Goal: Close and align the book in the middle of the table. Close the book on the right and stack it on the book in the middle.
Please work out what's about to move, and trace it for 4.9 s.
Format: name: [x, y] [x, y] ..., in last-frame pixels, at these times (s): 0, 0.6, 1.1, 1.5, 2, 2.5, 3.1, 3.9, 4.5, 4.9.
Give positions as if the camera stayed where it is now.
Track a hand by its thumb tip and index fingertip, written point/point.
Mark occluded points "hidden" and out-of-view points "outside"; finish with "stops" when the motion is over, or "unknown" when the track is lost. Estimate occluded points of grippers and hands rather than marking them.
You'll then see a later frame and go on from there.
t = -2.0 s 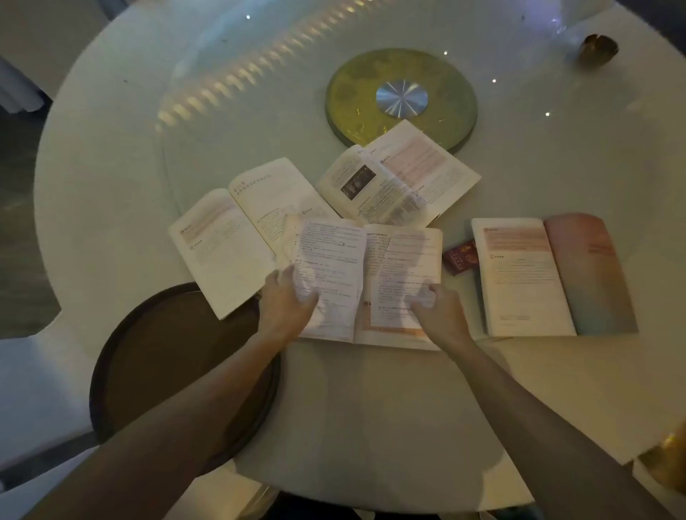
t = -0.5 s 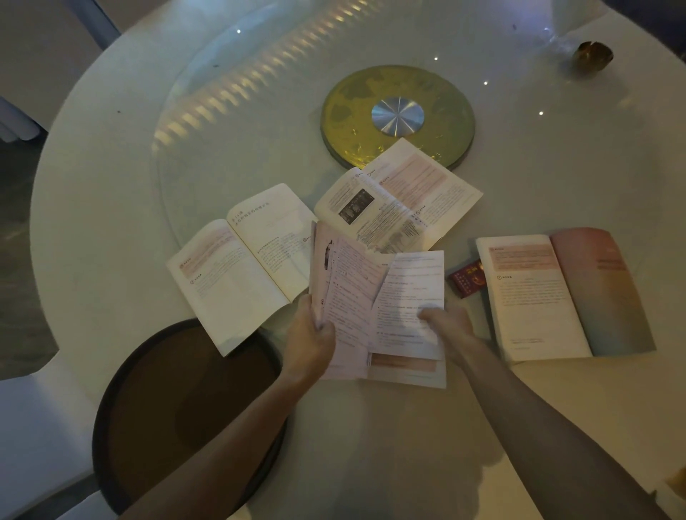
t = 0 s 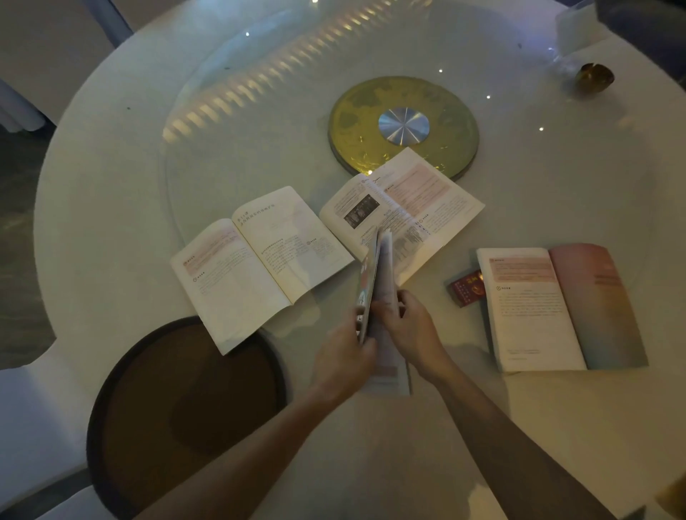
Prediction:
World History textbook with ship cover: [382, 311] [389, 336] [391, 341] [387, 336] [384, 340] [379, 341] [370, 330] stops
Chinese History textbook with horse chariot cover: [563, 309] [563, 309] [563, 309] [563, 309] [563, 309] [563, 309] [563, 309] [539, 309] [565, 292] [560, 269]
left hand: [374, 329]/[369, 307] [387, 361]/[384, 347] [349, 331]/[333, 315] [353, 319]/[358, 311] [345, 326]/[332, 320] [370, 345]/[356, 331] [503, 327]/[482, 314] [526, 312]/[530, 320] [568, 301]/[562, 298] [524, 300]/[518, 305]
right hand: [376, 301]/[382, 296] [406, 327]/[398, 332] [425, 332]/[430, 341] [425, 318]/[415, 315] [429, 329]/[433, 337] [440, 351]/[437, 344] [622, 364]/[613, 378] [569, 386]/[559, 358] [593, 353]/[597, 317] [637, 323]/[642, 294]

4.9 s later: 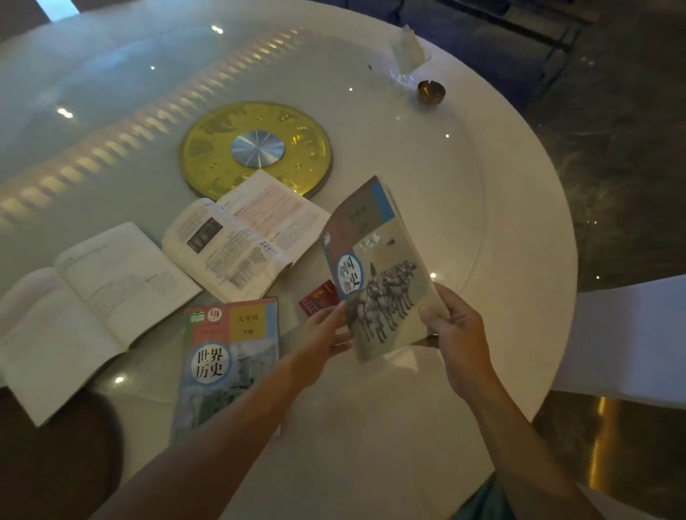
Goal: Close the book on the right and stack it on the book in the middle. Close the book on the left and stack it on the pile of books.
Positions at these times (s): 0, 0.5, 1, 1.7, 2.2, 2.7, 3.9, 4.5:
Chinese History textbook with horse chariot cover: [378, 270] [269, 342] [249, 372] [263, 381] [263, 381] [263, 381] [263, 381] hidden
World History book with plain tan cover: [91, 313] [91, 313] [91, 313] [91, 313] [97, 312] [80, 320] [162, 329] [249, 370]
left hand: [343, 307]/[349, 311] [216, 368]/[221, 361] [195, 397]/[187, 382] [53, 367]/[28, 368] [25, 376]/[6, 394] outside [74, 366]/[84, 357] [179, 394]/[188, 389]
right hand: [422, 313]/[416, 286] [303, 351]/[295, 348] [275, 377]/[281, 378] [172, 301]/[184, 290] [142, 279]/[170, 261] [115, 282]/[142, 292] [166, 330]/[163, 312] [274, 375]/[281, 366]

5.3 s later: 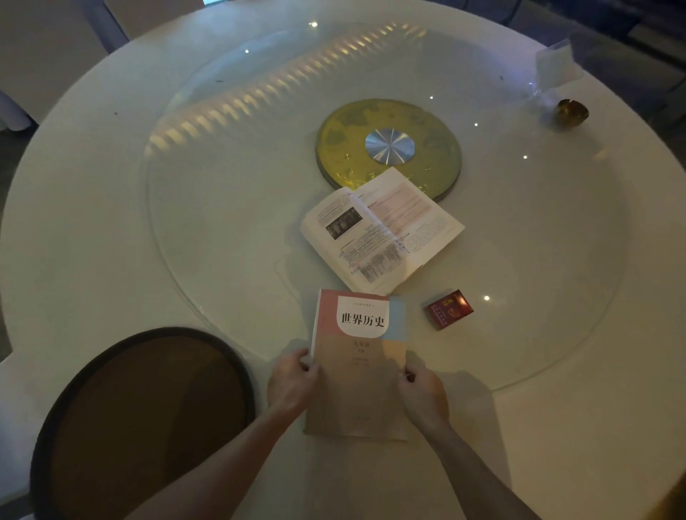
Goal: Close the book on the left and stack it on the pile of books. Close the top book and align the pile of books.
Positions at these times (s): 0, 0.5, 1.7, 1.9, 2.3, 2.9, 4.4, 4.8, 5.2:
Chinese History textbook with golden relief cover: [382, 231] [382, 231] [410, 218] [408, 226] [403, 216] [388, 253] [360, 354] [363, 331] [365, 283]
left hand: [319, 358]/[312, 351] [338, 258]/[324, 266] [396, 183]/[391, 194] [390, 223]/[375, 224] [373, 230]/[369, 232] [347, 276]/[346, 265] [321, 406]/[319, 407] [322, 375]/[320, 376] [329, 323]/[328, 328]
right hand: [404, 374]/[403, 386] [432, 240]/[433, 233] [442, 234]/[436, 235] [441, 230]/[428, 236] [433, 235]/[428, 221] [430, 271]/[420, 268] [394, 428]/[391, 421] [398, 396]/[394, 393] [398, 337]/[395, 337]

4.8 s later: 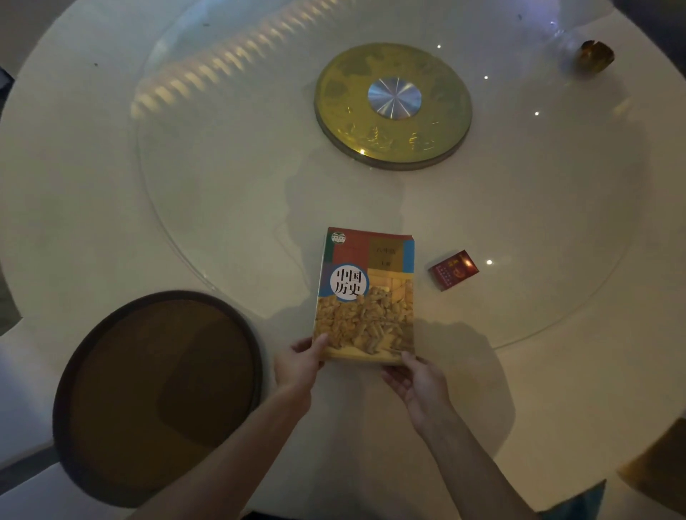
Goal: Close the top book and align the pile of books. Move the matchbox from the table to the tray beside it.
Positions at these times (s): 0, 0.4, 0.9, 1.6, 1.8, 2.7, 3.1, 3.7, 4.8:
Chinese History textbook with golden relief cover: [366, 295] [367, 247] stops
small red matchbox: [453, 270] [453, 270] [453, 270] [453, 270] [453, 270] [453, 270] [455, 268] [451, 250] [184, 347]
left hand: [325, 338]/[323, 339] [331, 287]/[330, 292] [332, 274]/[336, 279] [372, 208]/[363, 199] [377, 203]/[366, 195] [426, 211]/[423, 197] [445, 259]/[441, 262] [437, 252]/[438, 251] [168, 351]/[172, 336]
right hand: [400, 357]/[396, 354] [401, 301]/[397, 301] [404, 278]/[396, 287] [367, 347]/[360, 331] [373, 339]/[364, 327] [460, 286]/[452, 283] [468, 292]/[463, 285] [457, 272]/[445, 265] [184, 360]/[180, 362]

